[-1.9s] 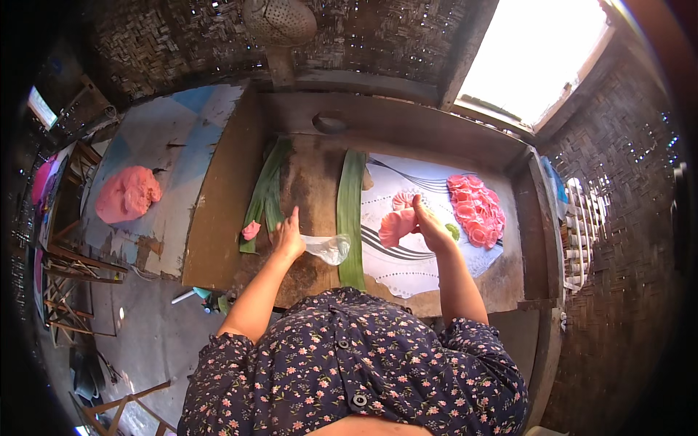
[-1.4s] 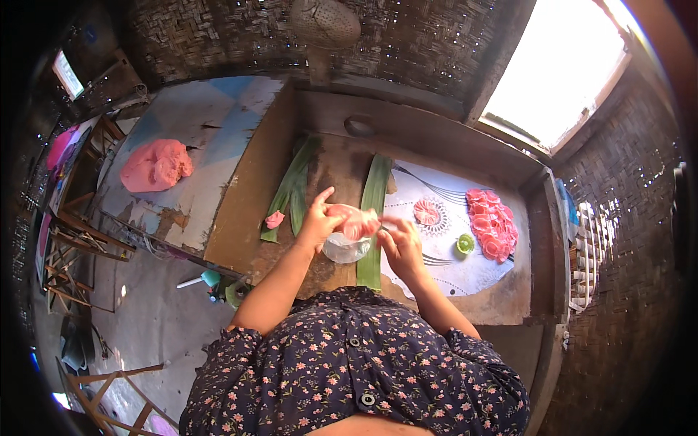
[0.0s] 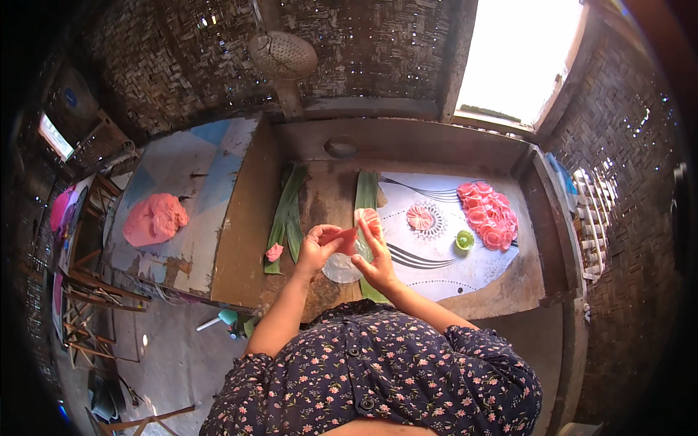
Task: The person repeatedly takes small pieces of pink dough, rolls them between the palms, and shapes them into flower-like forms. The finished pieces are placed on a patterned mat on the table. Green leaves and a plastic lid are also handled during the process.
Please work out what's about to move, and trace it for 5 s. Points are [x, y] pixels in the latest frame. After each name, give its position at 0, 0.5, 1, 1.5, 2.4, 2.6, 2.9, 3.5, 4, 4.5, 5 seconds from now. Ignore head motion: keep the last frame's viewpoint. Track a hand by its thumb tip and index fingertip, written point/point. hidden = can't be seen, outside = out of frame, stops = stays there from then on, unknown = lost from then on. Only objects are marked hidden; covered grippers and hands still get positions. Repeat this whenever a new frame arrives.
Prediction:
pink dough piece: [356, 232] [364, 258] [358, 256] [356, 253] [357, 249] [358, 250] [357, 244] [352, 234] [353, 248] [344, 262] [340, 266]
left hand: [339, 241]/[337, 230] [339, 222]/[366, 251] [330, 225]/[362, 244] [357, 241]/[360, 239] [340, 232]/[356, 236] [337, 231]/[356, 236] [329, 226]/[352, 230] [325, 228]/[342, 226] [338, 235]/[341, 235] [364, 279]/[366, 270] [322, 260]/[332, 231]
right hand: [348, 258]/[362, 217] [364, 251]/[365, 215] [366, 238]/[369, 214] [366, 242]/[364, 235] [380, 233]/[377, 233] [384, 233]/[382, 233] [382, 243]/[385, 244] [367, 234]/[365, 233] [363, 240]/[363, 239] [389, 265]/[389, 263] [345, 268]/[339, 255]

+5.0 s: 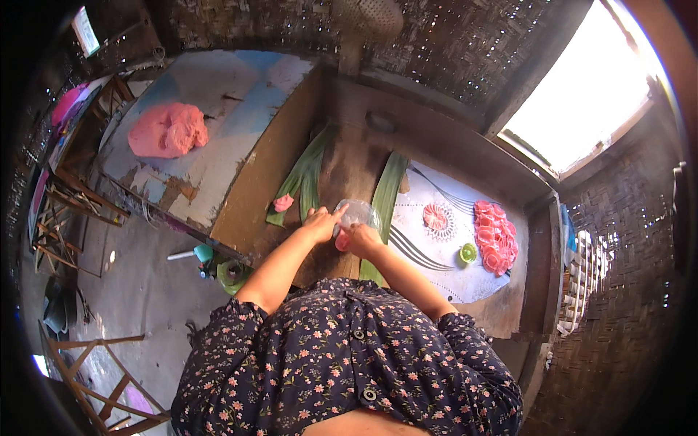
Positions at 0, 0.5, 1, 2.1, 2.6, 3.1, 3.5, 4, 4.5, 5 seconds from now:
pink dough piece: [342, 241] [363, 214] hidden [390, 214] [361, 303] [388, 228] [372, 203] [410, 249] [397, 224] [415, 213]
round clear plastic sheet: [357, 218] [357, 218] [357, 218] [357, 218] [357, 218] [357, 218] [357, 218] [358, 223] [384, 213] [415, 194]
left hand: [325, 229]/[344, 204] [352, 199]/[357, 182] [341, 181]/[362, 131] [379, 169]/[401, 137] [391, 198]/[423, 164] [382, 172]/[417, 180] [353, 157]/[354, 160] [353, 216]/[348, 208] [379, 203]/[373, 198] [358, 277]/[375, 274]
right hand: [347, 245]/[345, 230] [357, 224]/[361, 209] [350, 219]/[364, 151] [385, 207]/[413, 120] [362, 319]/[380, 238] [449, 199]/[430, 139] [379, 194]/[373, 190] [409, 243]/[407, 242] [392, 225]/[397, 221] [409, 208]/[408, 206]

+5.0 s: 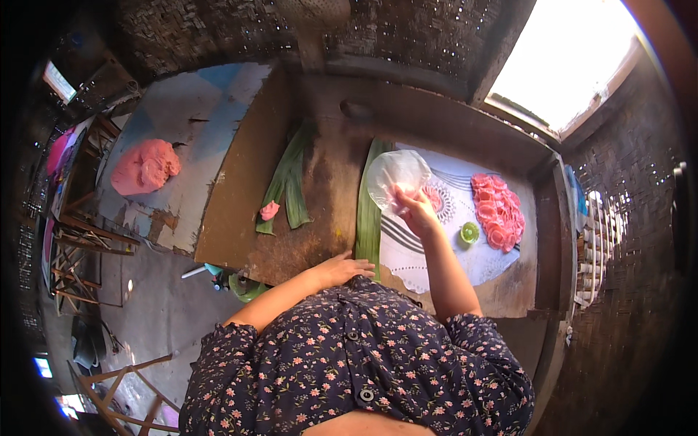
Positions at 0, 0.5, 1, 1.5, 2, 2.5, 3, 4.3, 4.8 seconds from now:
pink dough piece: [402, 199] [371, 248] [370, 248] [372, 185] [371, 243] [372, 202] [386, 153] [363, 205] [361, 181]
round clear plastic sheet: [398, 180] [358, 253] [356, 253] [356, 196] [351, 237] [365, 223] [379, 175] [340, 229] [340, 229]
left hand: [355, 272]/[372, 267] [351, 282]/[364, 281] [360, 287]/[361, 286] [350, 293]/[359, 292] [356, 290]/[364, 288] [353, 297]/[362, 296] [361, 288]/[366, 291] [355, 191]/[355, 180] [349, 185]/[351, 174]
right hand: [395, 196]/[394, 193] [368, 250]/[377, 233] [368, 250]/[380, 229] [369, 185]/[381, 170] [370, 235]/[378, 219] [367, 202]/[376, 183] [384, 145]/[392, 141] [381, 217]/[386, 203] [335, 250]/[346, 193]

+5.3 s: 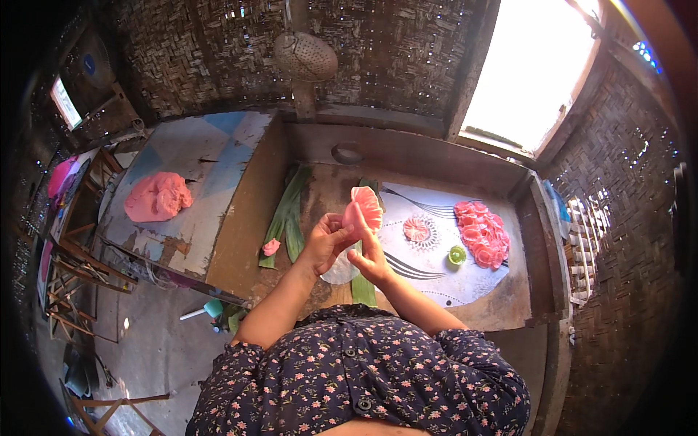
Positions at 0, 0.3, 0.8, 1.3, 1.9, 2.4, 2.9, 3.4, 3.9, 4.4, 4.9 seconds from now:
pink dough piece: [362, 213] [364, 216] [337, 243] [362, 262] [355, 252] [331, 233] [302, 228] [304, 219] [306, 216] [314, 218] [325, 222]
left hand: [349, 228]/[345, 219] [352, 230]/[347, 221] [334, 245]/[331, 235] [344, 225]/[362, 248] [340, 226]/[360, 239] [314, 211]/[334, 216] [279, 212]/[300, 211] [277, 213]/[297, 206] [276, 212]/[296, 204] [283, 214]/[305, 208] [309, 214]/[316, 207]
right hand: [347, 254]/[355, 207] [349, 246]/[360, 206] [402, 220]/[386, 196] [368, 234]/[361, 222] [393, 221]/[362, 213] [366, 227]/[382, 206] [339, 242]/[336, 234] [333, 246]/[339, 240] [327, 235]/[326, 233] [338, 216]/[334, 215] [342, 217]/[338, 215]

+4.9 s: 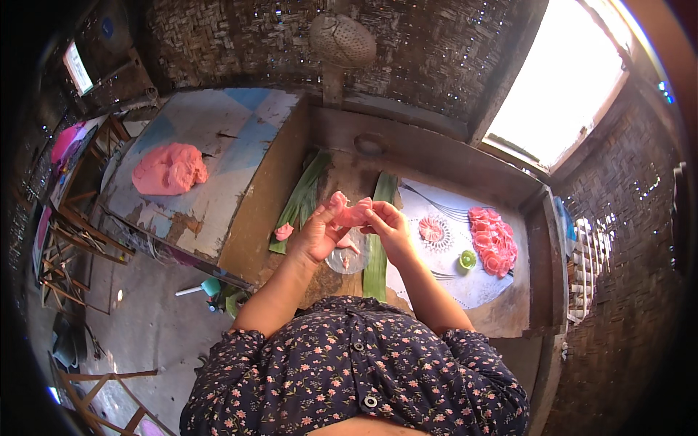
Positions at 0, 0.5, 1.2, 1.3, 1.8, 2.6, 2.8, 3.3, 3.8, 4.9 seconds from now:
pink dough piece: [349, 213] [350, 214] [356, 231] [359, 244] [361, 256] [352, 215] [354, 220] [358, 230] [357, 230] [354, 234]
left hand: [333, 203]/[340, 196] [349, 227]/[349, 202] [329, 201]/[360, 221] [330, 203]/[363, 229] [339, 207]/[367, 243] [333, 191]/[359, 210] [332, 191]/[360, 211] [353, 219]/[360, 220] [358, 240]/[355, 209] [337, 210]/[352, 211]
right hand: [368, 210]/[363, 207] [366, 215]/[364, 209] [377, 240]/[379, 231] [378, 248]/[380, 237] [375, 259]/[371, 248] [366, 238]/[358, 209] [366, 239]/[354, 214] [373, 221]/[373, 199] [374, 226]/[370, 220] [371, 233]/[374, 227]

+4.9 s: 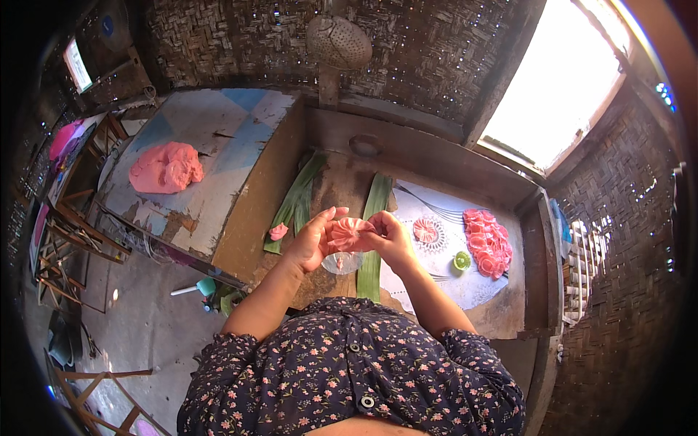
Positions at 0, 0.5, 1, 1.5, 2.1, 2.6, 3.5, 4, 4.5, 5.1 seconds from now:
pink dough piece: [348, 234] [350, 235] [349, 228] [317, 212] [329, 207] [340, 217] [339, 232] [346, 235] stops
left hand: [331, 210]/[346, 211] [349, 229]/[345, 209] [347, 227]/[339, 207] [328, 215]/[311, 196] [307, 208]/[313, 195] [329, 216]/[316, 200] [346, 234]/[336, 196] [339, 232]/[323, 197] [344, 235]/[329, 205] [342, 235]/[332, 212]
right hand: [365, 233]/[368, 227] [369, 232]/[364, 226] [364, 236]/[371, 218] [369, 229]/[373, 224] [352, 213]/[336, 223] [357, 211]/[351, 210] [350, 233]/[344, 194] [350, 235]/[356, 186] [349, 231]/[348, 195] [351, 234]/[349, 201]

